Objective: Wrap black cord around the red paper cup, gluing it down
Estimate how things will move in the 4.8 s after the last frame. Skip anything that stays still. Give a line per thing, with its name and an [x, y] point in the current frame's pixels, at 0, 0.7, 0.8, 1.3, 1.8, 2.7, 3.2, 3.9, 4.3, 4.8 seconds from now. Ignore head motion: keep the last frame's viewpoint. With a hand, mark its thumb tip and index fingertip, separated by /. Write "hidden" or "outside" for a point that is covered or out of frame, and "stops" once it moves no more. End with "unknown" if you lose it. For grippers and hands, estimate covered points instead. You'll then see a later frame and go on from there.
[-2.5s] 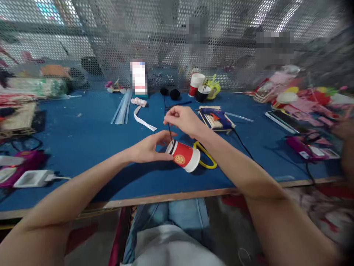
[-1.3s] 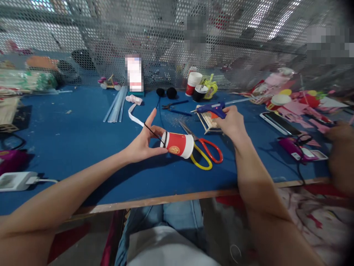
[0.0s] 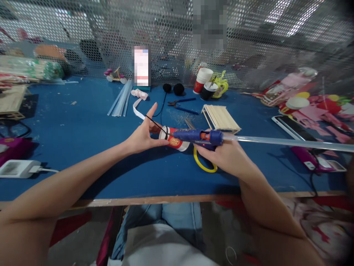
left hand: [168, 144]/[157, 105] [168, 144]/[158, 105] [168, 145]/[158, 105] [167, 146]/[158, 105] [167, 147]/[160, 104] [166, 149]/[163, 105] stops

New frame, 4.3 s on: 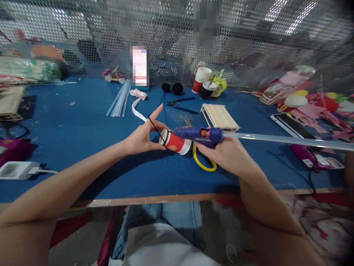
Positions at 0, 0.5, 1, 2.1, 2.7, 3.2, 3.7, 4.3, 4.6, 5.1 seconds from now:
red paper cup: [176, 143] [176, 142] [174, 139] [167, 138] [179, 148] [180, 149] [179, 150] [178, 150] [175, 153] [175, 151]
blue hot glue gun: [202, 135] [201, 132] [227, 100] [226, 117] stops
black cord: [157, 129] [157, 129] [156, 127] [153, 126] [172, 120] [173, 121] stops
left hand: [165, 150]/[162, 106] [165, 150]/[162, 105] [163, 147]/[159, 104] [167, 151]/[163, 106] [168, 154]/[166, 108] [168, 156]/[169, 108] [167, 158]/[170, 112] [170, 154]/[173, 117] [173, 154]/[172, 119] [171, 155]/[173, 116]
right hand: [197, 141]/[196, 142] [196, 139]/[192, 138] [222, 106]/[227, 115] [156, 140]/[160, 141] [170, 129]/[176, 133] [172, 128]/[178, 133] [173, 129]/[177, 134] [174, 128]/[180, 133] [171, 133]/[174, 136] [172, 131]/[176, 137]

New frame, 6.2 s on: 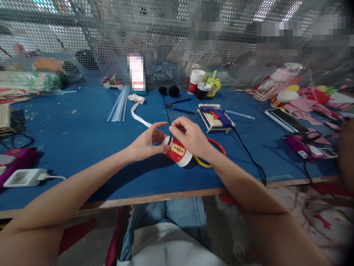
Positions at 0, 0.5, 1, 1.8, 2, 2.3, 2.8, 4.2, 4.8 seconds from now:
red paper cup: [178, 151] [181, 153] [179, 151] [175, 144] [173, 142] stops
blue hot glue gun: [218, 115] [218, 115] [218, 115] [210, 107] [201, 115] [199, 124] [197, 127] stops
black cord: [169, 123] [166, 136] [168, 134] [166, 130] stops
left hand: [171, 148]/[167, 125] [172, 153]/[176, 130] [171, 151]/[173, 128] [166, 144]/[167, 118] [165, 144]/[167, 118] [164, 142]/[164, 116] [164, 141]/[163, 116] [163, 145]/[165, 114] [163, 146]/[166, 113]
right hand: [170, 128]/[173, 131] [159, 119]/[162, 122] [221, 105]/[223, 108] [204, 117]/[206, 119] [195, 128]/[194, 129] [193, 135]/[196, 136] [191, 138]/[209, 145] [195, 137]/[202, 144] [194, 137]/[209, 145]

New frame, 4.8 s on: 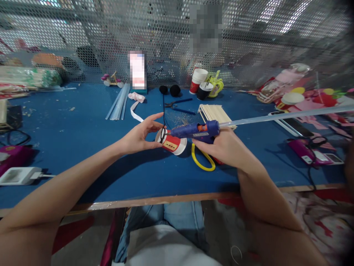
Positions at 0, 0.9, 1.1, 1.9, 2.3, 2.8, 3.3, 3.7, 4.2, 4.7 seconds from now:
blue hot glue gun: [199, 131] [197, 134] [196, 135] [198, 129] [197, 127] [221, 102] [216, 112] [216, 111] [219, 117] [219, 117]
black cord: [164, 131] [163, 130] [163, 130] [163, 132] [163, 132] [163, 132] [163, 130] [164, 131] [166, 126] [173, 117]
right hand: [194, 138]/[209, 147] [194, 143]/[199, 150] [193, 144]/[198, 149] [194, 137]/[206, 146] [191, 135]/[194, 137] [216, 108]/[222, 115] [217, 114]/[223, 116] [217, 112]/[221, 112] [160, 128]/[164, 132] [169, 127]/[175, 130]

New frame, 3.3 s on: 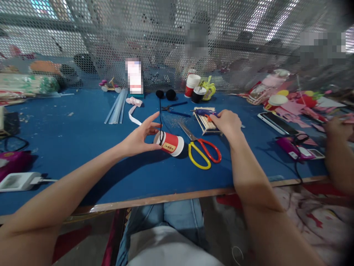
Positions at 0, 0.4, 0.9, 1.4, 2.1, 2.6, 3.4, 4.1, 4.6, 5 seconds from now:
black cord: [161, 132] [162, 133] [163, 128] [170, 120] [172, 121] [170, 121] [167, 126] [166, 125] stops
left hand: [161, 147]/[160, 113] [161, 148]/[160, 113] [162, 152]/[162, 114] [162, 151]/[162, 114] [163, 152]/[165, 116] [163, 154]/[166, 117] [163, 153]/[167, 118] [163, 142]/[162, 139] stops
right hand: [211, 116]/[216, 118] [210, 114]/[214, 114] [158, 130]/[162, 134] [166, 128]/[172, 131] [170, 130]/[177, 134] [168, 128]/[175, 133] [167, 130]/[172, 134] [166, 132]/[170, 134] [165, 134]/[167, 135] [161, 136]/[165, 138]

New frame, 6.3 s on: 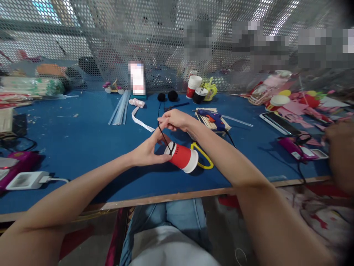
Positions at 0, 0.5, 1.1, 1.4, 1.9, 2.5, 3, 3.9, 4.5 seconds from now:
red paper cup: [182, 157] [180, 149] [177, 148] [176, 146] stops
blue hot glue gun: [214, 120] [213, 119] [215, 106] [211, 115] [198, 133] [195, 138] [196, 137] [196, 139] [197, 134]
black cord: [164, 138] [160, 134] [160, 133] [159, 131] stops
left hand: [172, 157]/[170, 119] [170, 150]/[161, 113] [168, 150]/[161, 114] [167, 149]/[160, 112] [166, 145]/[158, 111] [165, 146]/[159, 112] [165, 145]/[159, 111] [164, 147]/[160, 112] [165, 148]/[163, 112]
right hand: [157, 119]/[163, 123] [217, 115]/[220, 118] [215, 119]/[219, 112] [201, 127]/[201, 129] [194, 142]/[202, 148] [193, 145]/[195, 149] [193, 144]/[192, 145] [195, 145]/[194, 148] [195, 142]/[195, 144]

